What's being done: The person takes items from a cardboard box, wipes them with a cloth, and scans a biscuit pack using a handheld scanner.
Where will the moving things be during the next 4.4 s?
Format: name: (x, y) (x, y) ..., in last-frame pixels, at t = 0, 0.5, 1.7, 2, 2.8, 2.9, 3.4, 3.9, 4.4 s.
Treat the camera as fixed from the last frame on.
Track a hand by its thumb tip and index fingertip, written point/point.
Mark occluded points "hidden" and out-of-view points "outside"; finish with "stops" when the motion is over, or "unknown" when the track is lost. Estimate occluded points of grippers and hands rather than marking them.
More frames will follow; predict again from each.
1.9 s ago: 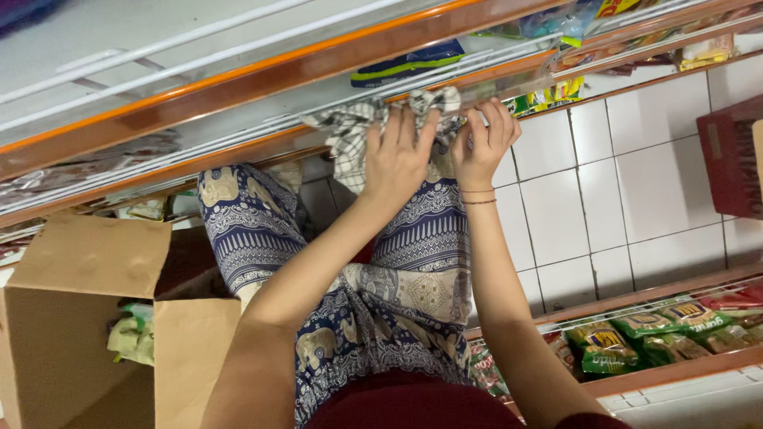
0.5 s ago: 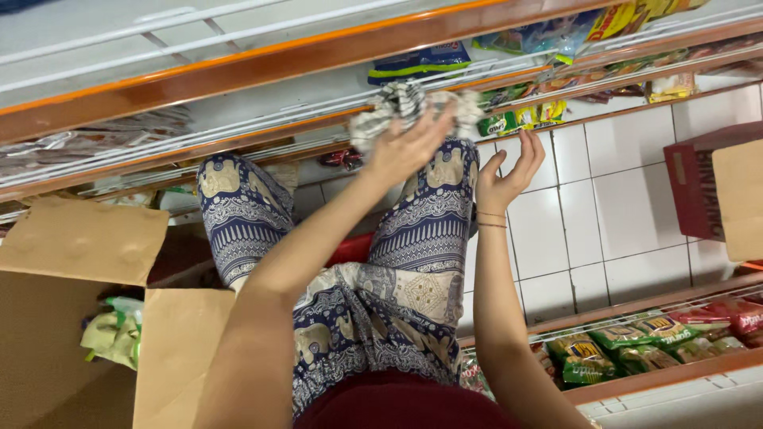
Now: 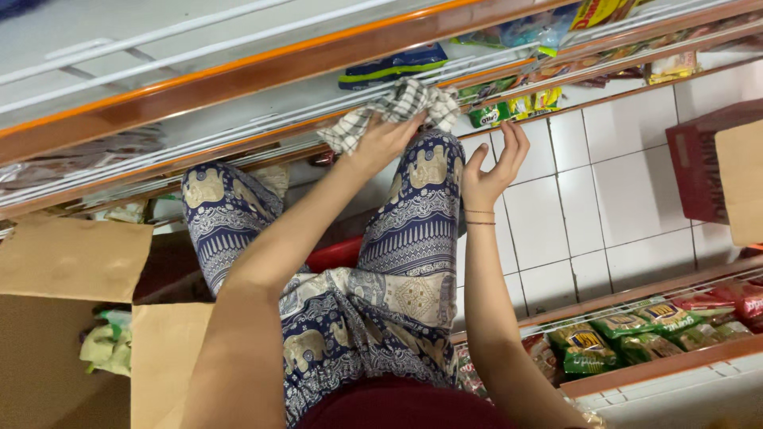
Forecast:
black and white checked cloth: (393, 112) (481, 83) outside outside (146, 413) (154, 407) (124, 369) (73, 394) (73, 394)
green spray bottle: (117, 321) (117, 321) (117, 321) (117, 321) outside outside outside outside outside
left hand: (403, 134)/(422, 111) (489, 107)/(515, 82) outside outside (178, 410)/(117, 414) (167, 420)/outside outside outside outside
right hand: (485, 149)/(502, 123) (497, 150)/(518, 124) (108, 350)/(81, 316) outside (177, 370)/(180, 361) (197, 364)/(195, 356) (180, 345)/(182, 349) (123, 388)/(105, 399) outside

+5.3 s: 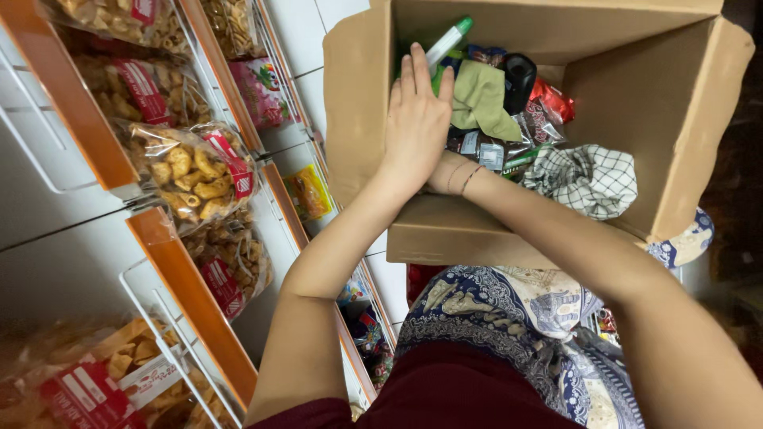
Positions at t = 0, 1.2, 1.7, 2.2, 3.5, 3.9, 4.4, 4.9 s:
green spray bottle: (439, 62) (431, 80) stops
blue Oreo BTS pack: hidden (634, 145) outside outside outside outside outside outside
left hand: (432, 98)/(441, 64) (561, 195)/(571, 138) (753, 305)/outside outside outside outside outside outside
right hand: (414, 183)/(412, 175) (731, 134)/(724, 139) outside outside outside outside outside outside

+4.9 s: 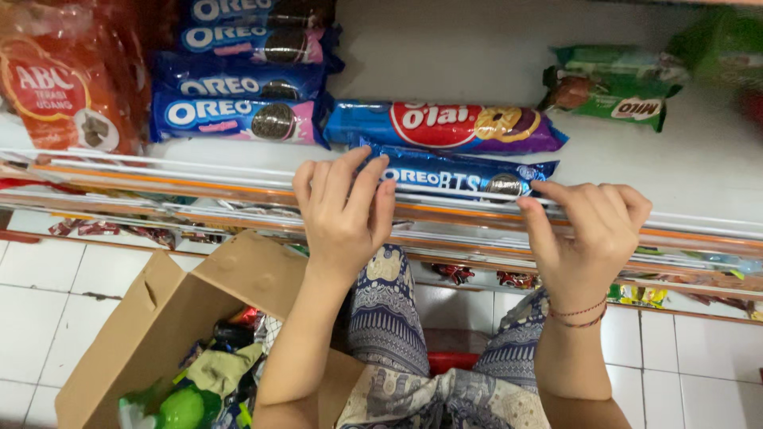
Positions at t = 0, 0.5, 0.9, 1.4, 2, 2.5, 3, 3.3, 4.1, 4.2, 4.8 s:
blue Oreo BTS pack: (453, 178) (433, 239) stops
red Marie Susu biscuit pack: (244, 317) (244, 317) (244, 317) (244, 317) (263, 337) (172, 396) (225, 412) (230, 412) (233, 415) (231, 415) (328, 409)
black handheld barcode scanner: (231, 337) (231, 337) (231, 337) (231, 337) (231, 337) hidden hidden hidden (200, 387) (188, 393) (274, 417)
left hand: (388, 178)/(379, 158) (248, 340)/(233, 336) (219, 404)/(212, 396) (291, 315)/(281, 309) (290, 319)/(285, 313) (222, 371)/(195, 357) (218, 364)/(212, 357) (255, 348)/(228, 352) (192, 404)/(178, 403) outside/(163, 405) (220, 428)/(300, 401)
right hand: (517, 192)/(538, 191) (410, 289)/(432, 286) (249, 395)/(237, 387) (255, 374)/(247, 370) (248, 376)/(240, 372) (247, 358)/(247, 334) (276, 341)/(260, 359) (282, 346)/(269, 358) (281, 351)/(266, 361) (287, 339)/(263, 357) (371, 342)/(347, 342)

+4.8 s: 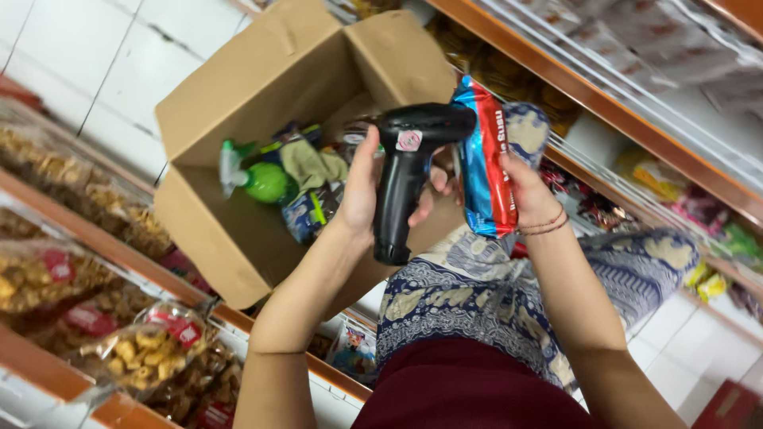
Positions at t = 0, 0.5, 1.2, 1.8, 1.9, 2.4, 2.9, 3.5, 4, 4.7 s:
red Marie Susu biscuit pack: (485, 157) (664, 194) (759, 248) outside outside outside outside outside outside outside
black handheld barcode scanner: (411, 155) (560, 197) (611, 236) (599, 212) (603, 206) (685, 201) (724, 146) outside outside outside
left hand: (368, 135)/(435, 156) (540, 245)/(558, 201) (574, 266)/(604, 238) (564, 268)/(572, 237) (576, 259)/(594, 236) (625, 254)/(716, 201) (667, 223)/(742, 129) outside outside outside
right hand: (506, 148)/(467, 148) (634, 196)/(603, 158) (656, 245)/(672, 202) (665, 256)/(682, 213) (709, 279)/(730, 226) (715, 300)/outside (721, 302)/(743, 226) outside outside outside

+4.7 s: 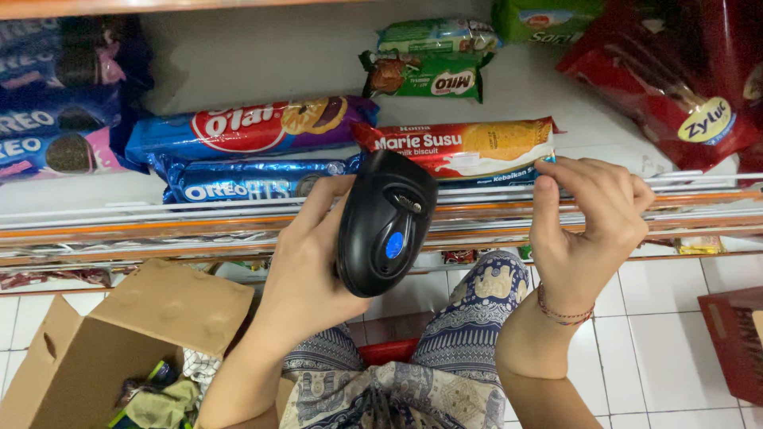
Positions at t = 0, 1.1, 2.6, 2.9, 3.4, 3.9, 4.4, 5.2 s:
black and white checked cloth: (200, 367) (200, 367) (249, 362) (240, 364) (214, 376) (209, 376) (226, 391) (226, 391)
red Marie Susu biscuit pack: (459, 151) (417, 185) hidden hidden hidden hidden hidden hidden
black handheld barcode scanner: (385, 223) (197, 398) outside stops
green Milo biscuit pack: hidden hidden (224, 350) (224, 350) (224, 350) (200, 390) (132, 420) outside
left hand: (381, 263)/(374, 192) (271, 375)/(245, 339) (211, 380)/(210, 369) (223, 352)/(220, 345) (235, 358)/(228, 330) (199, 367)/(190, 367) (87, 415)/(81, 417) outside
right hand: (541, 173)/(543, 172) (372, 304)/(374, 287) (240, 369)/(246, 366) (236, 380)/(243, 375) (215, 389)/(222, 383) (212, 385)/(220, 380) (147, 422)/(129, 390) outside/(121, 377)

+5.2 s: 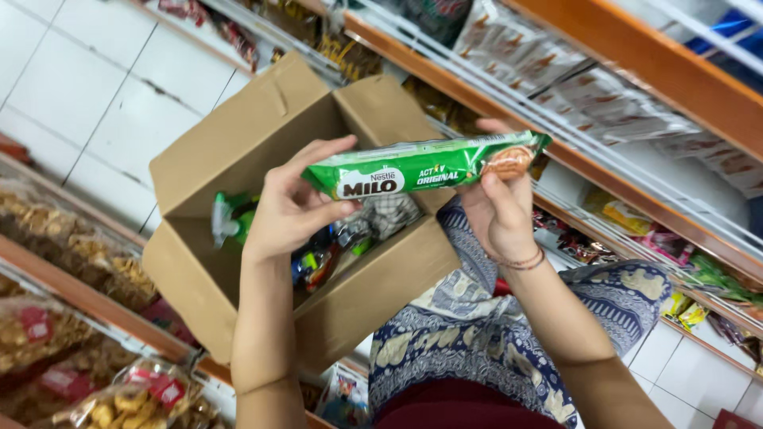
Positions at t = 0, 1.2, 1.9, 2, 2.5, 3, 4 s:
black and white checked cloth: (391, 216) (391, 216) (391, 216) (391, 216) (391, 216) (368, 165) (336, 172)
green Milo biscuit pack: (427, 167) outside outside outside hidden hidden hidden
green Sari Gandum biscuit pack: (325, 219) (325, 219) (325, 219) (325, 219) (325, 219) (325, 219) (370, 237)
left hand: (356, 207)/(351, 142) outside outside outside (407, 200)/(394, 168) (365, 187)/(371, 166) (390, 214)/(392, 193)
right hand: (494, 175)/(488, 124) (742, 1)/outside (721, 17)/(735, 9) (729, 25)/outside (455, 158)/(459, 147) (390, 177)/(386, 171) (392, 181)/(387, 174)

